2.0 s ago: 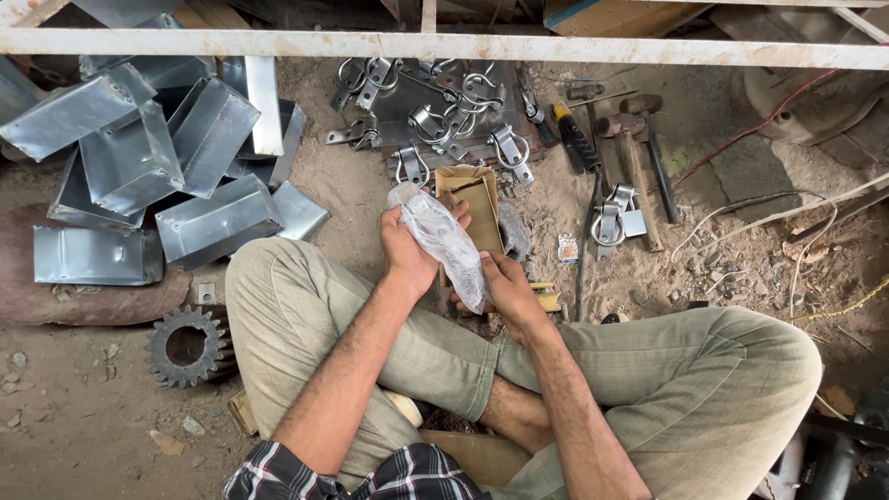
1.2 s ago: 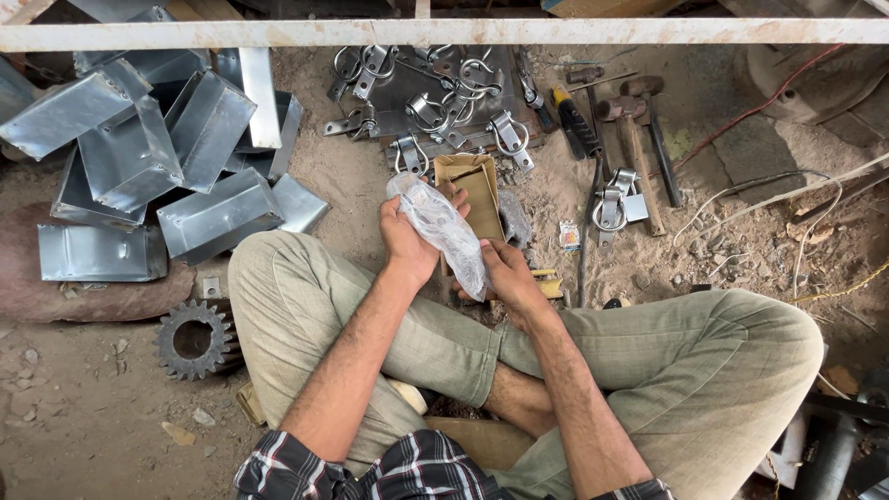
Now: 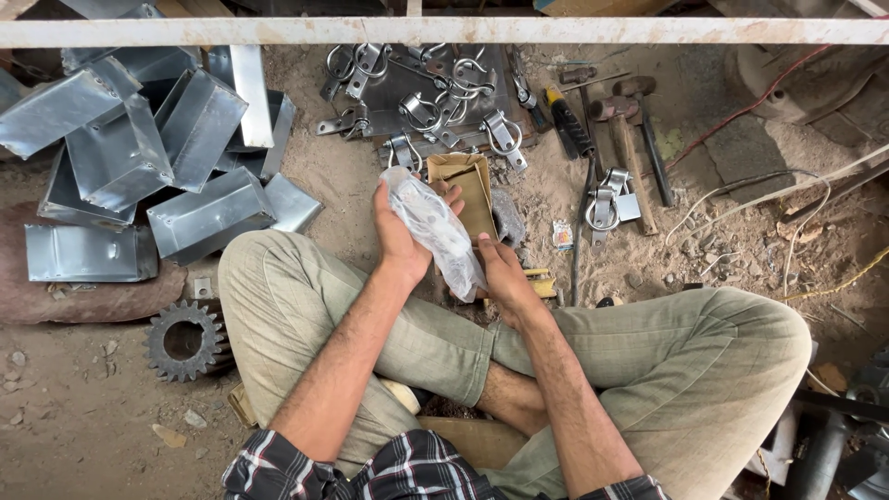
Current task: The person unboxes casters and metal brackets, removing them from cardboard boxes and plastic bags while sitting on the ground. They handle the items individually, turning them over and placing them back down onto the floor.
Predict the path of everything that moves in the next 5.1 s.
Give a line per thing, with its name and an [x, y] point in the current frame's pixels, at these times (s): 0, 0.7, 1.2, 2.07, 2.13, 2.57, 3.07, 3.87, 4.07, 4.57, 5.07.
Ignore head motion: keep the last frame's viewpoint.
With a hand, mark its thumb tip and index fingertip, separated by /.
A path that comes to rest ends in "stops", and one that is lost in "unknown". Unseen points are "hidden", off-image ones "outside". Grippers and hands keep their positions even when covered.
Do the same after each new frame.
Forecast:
translucent plastic bag: [435, 232] [512, 203] [493, 180] [389, 170] [375, 169] [372, 175] [391, 170] [525, 195] [533, 189] [616, 175] [524, 207]
shiny metal ring latch: [431, 222] [460, 244] [481, 259] hidden hidden hidden hidden hidden hidden hidden hidden
brown cardboard tray: [468, 197] [468, 197] [468, 197] [468, 197] [468, 197] [468, 197] [468, 197] [468, 197] [468, 197] [468, 197] [484, 218]
left hand: [384, 185]/[424, 176] [506, 188]/[532, 189] [445, 140]/[507, 159] [334, 117]/[348, 111] [323, 121]/[338, 110] [318, 134]/[327, 126] [327, 137]/[336, 128] [626, 360]/[753, 343] [653, 449]/[731, 349] outside/[704, 499] [476, 227]/[448, 222]
right hand: [482, 236]/[462, 247] [502, 217]/[465, 218] [495, 229]/[473, 226] [387, 352]/[372, 299] [380, 347]/[366, 304] [373, 332]/[388, 308] [427, 442]/[434, 404] [569, 193]/[561, 184] [583, 186]/[574, 178] [636, 193]/[654, 176] [545, 205]/[542, 181]

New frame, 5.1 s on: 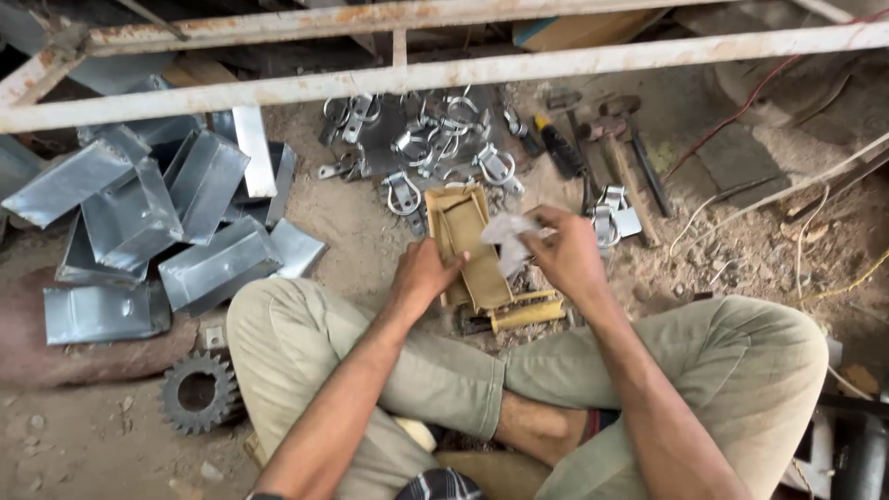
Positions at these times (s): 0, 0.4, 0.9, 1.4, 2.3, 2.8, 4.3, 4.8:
translucent plastic bag: [508, 237] [491, 254] [458, 230] [422, 217] hidden hidden hidden hidden
brown cardboard tray: [472, 250] [487, 261] [459, 239] [422, 225] hidden hidden hidden hidden
black and yellow printed cardboard box: [442, 222] [456, 214] [493, 247] [474, 230] [447, 215] [412, 241] hidden hidden
left hand: [466, 259]/[440, 256] [473, 258]/[457, 238] [450, 247]/[437, 227] [424, 221]/[409, 219] [417, 207]/[437, 201] [374, 222]/[411, 219] [328, 479]/[299, 436] [321, 495]/[297, 458]
right hand: [527, 234]/[523, 212] [487, 249]/[518, 227] [510, 220]/[509, 202] [508, 250]/[514, 235] [482, 241]/[515, 202] [491, 266]/[494, 246] [155, 472]/[146, 461] [409, 300]/[395, 288]

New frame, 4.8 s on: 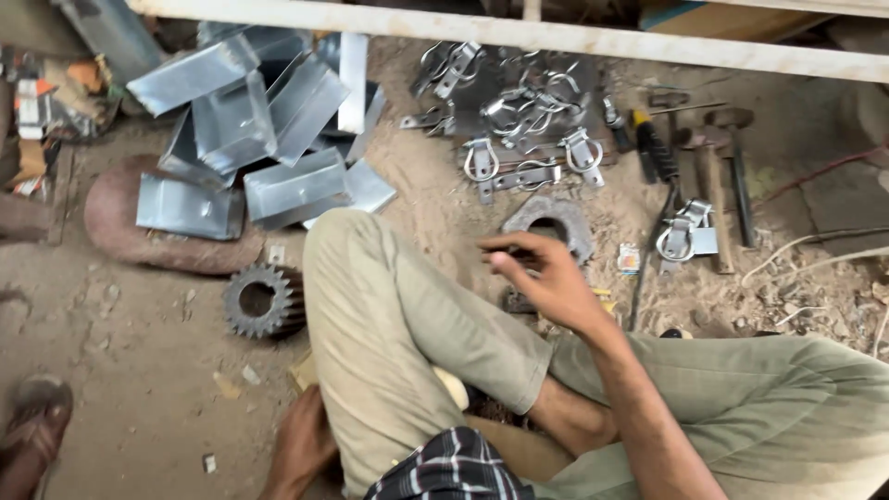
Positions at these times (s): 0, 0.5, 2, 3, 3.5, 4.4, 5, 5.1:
black and yellow printed cardboard box: [306, 372] [231, 377] [538, 206] [532, 224] [522, 222] [536, 227] [542, 231] [543, 230]
small square metal plate: [704, 240] [704, 240] [704, 240] [704, 240] [704, 240] [692, 206] [595, 224] [595, 223]
left hand: [352, 419]/[337, 380] [230, 395]/[235, 392] [531, 196]/[550, 200] [543, 215]/[543, 209] [531, 209]/[512, 199] [550, 221]/[531, 210] [561, 235]/[539, 217] [561, 239]/[539, 218]
right hand: [494, 259]/[482, 244] [564, 255]/[553, 238] [548, 272]/[574, 210] [642, 274]/[636, 253] [648, 294]/[646, 299] [695, 216]/[719, 201] [591, 222]/[600, 226] [590, 222]/[599, 225]

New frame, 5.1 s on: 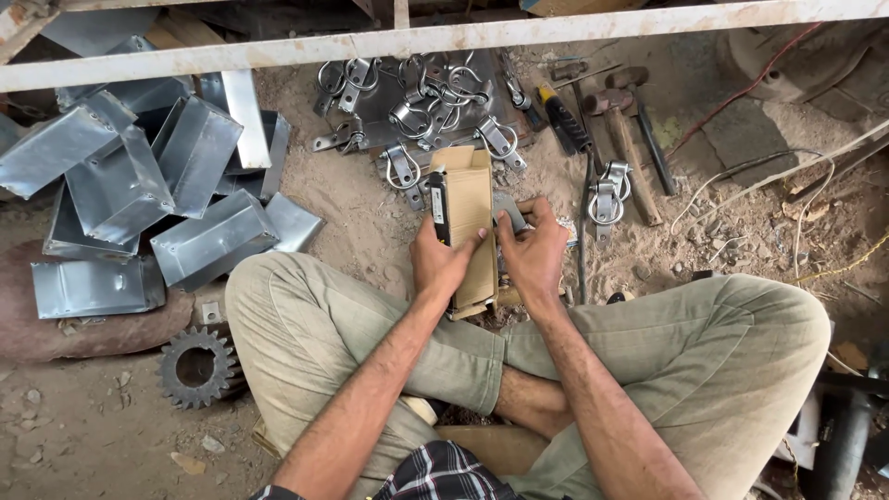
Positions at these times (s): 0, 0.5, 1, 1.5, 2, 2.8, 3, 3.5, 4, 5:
black and yellow printed cardboard box: [463, 229] [481, 204] [491, 232] [484, 229] [474, 239] [464, 224] [464, 226] [481, 201] [460, 170] [460, 170]
brown cardboard tray: hidden hidden hidden hidden hidden [482, 218] [501, 220] [534, 199] [497, 218] [510, 199]
translucent plastic bag: hidden hidden hidden hidden hidden hidden [489, 209] [515, 193] [484, 209] [491, 226]
shiny metal ring latch: hidden hidden hidden hidden hidden hidden hidden [518, 196] [487, 216] [492, 223]
small square metal plate: [510, 211] [495, 255] [485, 217] [486, 220] [483, 233] [576, 188] stops
left hand: [483, 233]/[458, 217] [469, 211]/[440, 194] [488, 243]/[465, 207] [487, 237]/[470, 208] [484, 248]/[467, 213] [451, 219]/[456, 213] [443, 215]/[450, 208] [463, 230]/[451, 210] [458, 235]/[449, 205] [416, 197]/[453, 198]
right hand: [503, 212]/[513, 212] [492, 257]/[501, 249] [480, 218]/[489, 205] [478, 223]/[484, 210] [474, 237]/[475, 224] [483, 238]/[491, 213] [485, 243]/[499, 217] [510, 224]/[540, 189] [491, 253]/[516, 215] [494, 242]/[508, 215]

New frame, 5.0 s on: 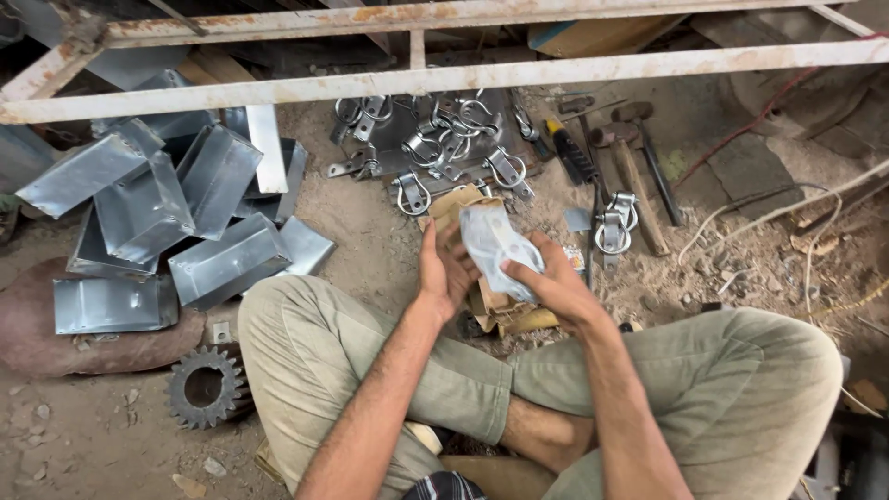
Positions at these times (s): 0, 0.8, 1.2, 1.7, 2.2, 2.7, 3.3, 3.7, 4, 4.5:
black and yellow printed cardboard box: [451, 211] [451, 211] [451, 211] [451, 211] [451, 211] [451, 211] [451, 211] [451, 211] [451, 211] [521, 251]
brown cardboard tray: [495, 285] [495, 285] [495, 285] [495, 285] [495, 285] [495, 285] [495, 285] [488, 234] [415, 221] [440, 221]
translucent plastic bag: [500, 250] [486, 244] [465, 246] [489, 259] [463, 213] [470, 283] [492, 253] [476, 258] [421, 243] [444, 238]
shiny metal ring latch: [500, 247] [483, 239] [440, 232] [462, 247] [492, 255] [419, 151] stops
left hand: [427, 220]/[463, 222] [476, 211]/[476, 196] [412, 198]/[409, 179] [419, 199]/[440, 192] [423, 158]/[455, 158] [445, 253]/[434, 223] [481, 246]/[475, 238] [481, 254]/[447, 239] [403, 224]/[401, 224] [425, 229]/[420, 209]
right hand: [503, 266]/[517, 240] [542, 243]/[494, 240] [545, 264]/[535, 261] [541, 237]/[484, 243] [526, 247]/[510, 252] [560, 226]/[546, 209] [488, 266]/[495, 240] [485, 277]/[473, 251] [501, 256]/[509, 232] [471, 279]/[491, 246]

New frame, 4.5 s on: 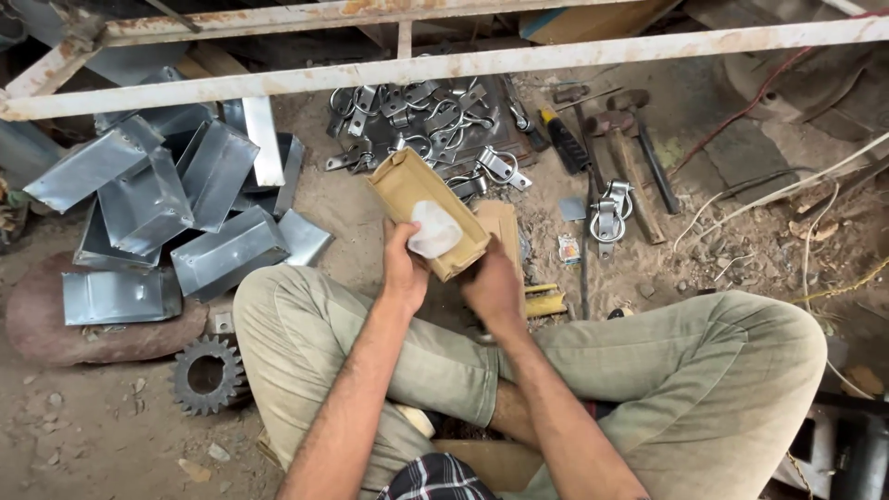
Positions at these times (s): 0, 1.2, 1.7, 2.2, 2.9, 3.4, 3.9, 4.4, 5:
black and yellow printed cardboard box: [497, 236] [177, 244] hidden hidden hidden hidden hidden hidden hidden
small square metal plate: [572, 208] [572, 208] [572, 208] [572, 208] [572, 208] [573, 200] [581, 201] [537, 207] [514, 255]
black and yellow printed cardboard box: hidden [256, 446] hidden hidden [376, 297] [471, 266] [482, 263] [459, 260] [461, 256]
left hand: [414, 221]/[409, 202] [126, 218]/[159, 203] [310, 432]/[284, 407] [302, 423]/[258, 397] [384, 326]/[365, 271] [456, 229]/[488, 248] [461, 227]/[495, 245] [467, 240]/[459, 236] [470, 238]/[457, 235]
right hand: [462, 271]/[481, 237] [527, 211]/[517, 203] [367, 279]/[353, 265] [426, 265]/[413, 260] [442, 285]/[415, 250] [581, 203]/[589, 192] [575, 211]/[600, 187] [546, 202]/[551, 187] [517, 251]/[522, 243]

